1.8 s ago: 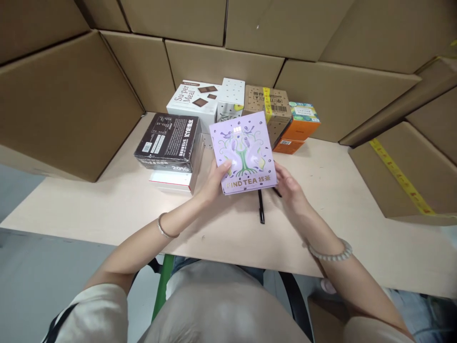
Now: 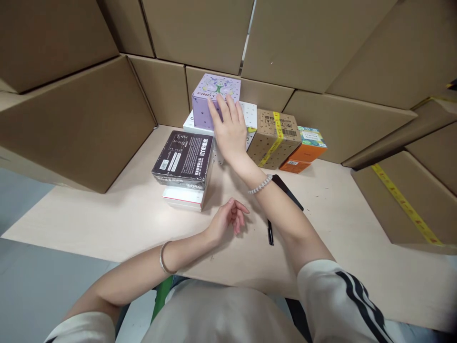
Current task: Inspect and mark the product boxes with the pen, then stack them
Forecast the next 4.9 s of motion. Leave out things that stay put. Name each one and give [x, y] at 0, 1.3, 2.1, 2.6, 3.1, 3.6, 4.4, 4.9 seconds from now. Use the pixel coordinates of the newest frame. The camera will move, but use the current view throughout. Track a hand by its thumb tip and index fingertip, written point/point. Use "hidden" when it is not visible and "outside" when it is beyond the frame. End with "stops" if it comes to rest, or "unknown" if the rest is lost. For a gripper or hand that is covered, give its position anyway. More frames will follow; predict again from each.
white avocado Super Meal box: [249, 122] [241, 126] [240, 141] [250, 170] [276, 212] [262, 197] [300, 166] [273, 202]
left hand: [236, 194]/[246, 214] [234, 189]/[245, 211] [229, 192]/[239, 203] [228, 197]/[229, 224] [252, 217]/[249, 198] [243, 201]/[245, 190] [235, 185]/[243, 191] [224, 177]/[244, 185]
right hand: [214, 121]/[201, 103] [230, 125]/[249, 119] [231, 131]/[242, 126] [253, 186]/[269, 162] [300, 187]/[280, 180] [275, 223]/[263, 194] [276, 203]/[282, 181] [286, 203]/[292, 194]

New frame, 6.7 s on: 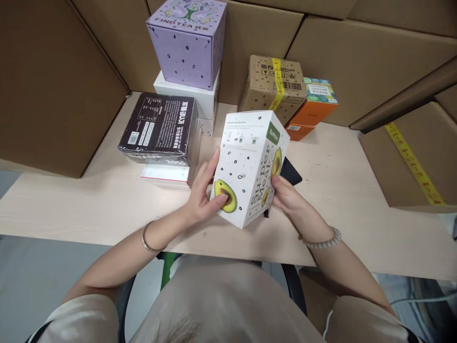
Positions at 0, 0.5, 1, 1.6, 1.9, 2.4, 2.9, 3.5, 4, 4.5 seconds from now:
white avocado Super Meal box: [250, 168] [255, 167] [243, 175] [243, 178] [243, 177] [245, 179] [247, 182] [258, 189] [258, 189] [240, 172]
black pen: [266, 212] [266, 212] hidden hidden hidden [308, 160] [327, 195] [319, 232] [318, 233] [302, 205]

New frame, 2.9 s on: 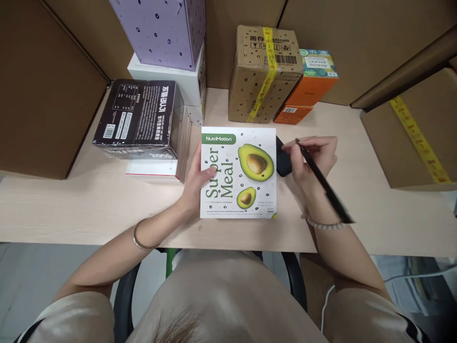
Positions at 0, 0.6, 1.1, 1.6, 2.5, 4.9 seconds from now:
white avocado Super Meal box: [239, 172] [249, 179] [249, 179] [231, 162] [226, 156] [226, 154]
black pen: [323, 181] [314, 221] [312, 221] [295, 193] [252, 201] [252, 201]
black smartphone: [283, 158] [283, 158] [283, 158] [283, 158] [283, 158] [263, 135]
left hand: [217, 166]/[216, 140] [230, 191]/[210, 141] [230, 196]/[211, 145] [210, 160]/[202, 131] [205, 153]/[200, 130] [209, 146]/[209, 132]
right hand: [292, 144]/[297, 144] [248, 188]/[253, 200] [248, 188]/[256, 202] [275, 161]/[275, 165] [259, 169]/[254, 172] [255, 172]/[271, 116]

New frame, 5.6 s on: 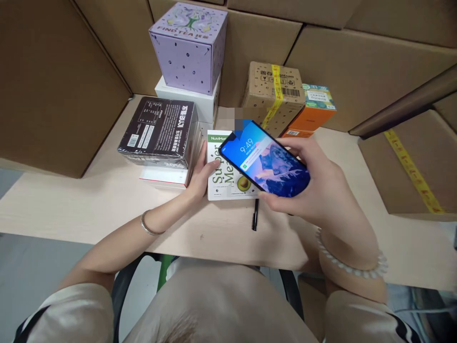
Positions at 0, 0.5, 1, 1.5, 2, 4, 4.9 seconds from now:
white avocado Super Meal box: [234, 167] [236, 168] [229, 141] [235, 137] [230, 126] [237, 85] [237, 85]
small brown box with yellow tape: [273, 95] [273, 95] [273, 95] [273, 95] [273, 95] [291, 91] [265, 157]
black smartphone: [265, 160] [295, 160] [278, 165] [281, 172] stops
right hand: [261, 189]/[271, 146] [284, 174]/[304, 157] [274, 177]/[284, 162] [228, 179]/[227, 153] [226, 160]/[225, 139] [303, 142]/[303, 137] [265, 188]/[272, 159]

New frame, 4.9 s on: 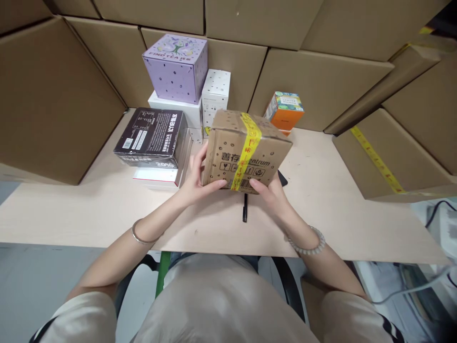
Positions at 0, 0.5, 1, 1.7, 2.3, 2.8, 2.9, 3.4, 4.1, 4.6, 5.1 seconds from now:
small brown box with yellow tape: [246, 152] [251, 153] [242, 155] [244, 153] [230, 149] [240, 145] [240, 145] [236, 141] [230, 151] [228, 152] [225, 156]
left hand: [223, 186]/[207, 144] [222, 193]/[213, 163] [221, 201]/[222, 164] [222, 196]/[216, 171] [224, 201]/[232, 183] [218, 213]/[200, 156] [209, 201]/[198, 156] [219, 216]/[197, 156] [225, 223]/[204, 156] [217, 222]/[199, 144] [228, 200]/[224, 172]
right hand: [249, 180]/[254, 156] [257, 182]/[265, 149] [256, 182]/[274, 142] [260, 185]/[262, 162] [278, 158]/[254, 157] [248, 192]/[280, 152] [239, 197]/[273, 161] [248, 196]/[278, 158] [262, 182]/[254, 172] [263, 183]/[252, 172] [260, 131]/[239, 136]

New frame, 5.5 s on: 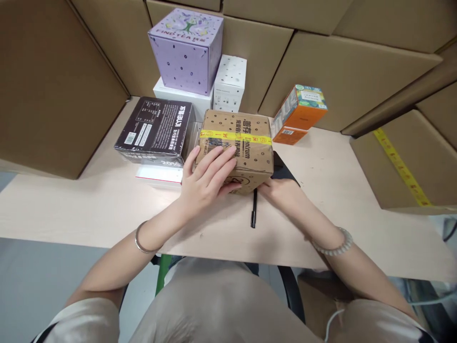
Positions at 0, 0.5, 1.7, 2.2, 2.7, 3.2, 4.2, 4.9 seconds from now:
black pen: [254, 206] [277, 204] [309, 158] [304, 169] [309, 169] [282, 207] [266, 206] [266, 206]
black smartphone: [283, 169] [283, 169] hidden hidden hidden hidden [281, 171] [306, 158]
left hand: [240, 191]/[235, 162] [238, 186]/[245, 173] [236, 181]/[242, 173] [235, 183]/[242, 173] [232, 182]/[243, 173] [233, 184]/[222, 162] [233, 189]/[208, 144] [234, 186]/[224, 162]
right hand: [265, 184]/[254, 183] [268, 185]/[272, 194] [250, 165]/[265, 177] [250, 164]/[265, 180] [248, 167]/[263, 182] [274, 184]/[278, 192] [271, 181]/[292, 163] [291, 177]/[315, 155]

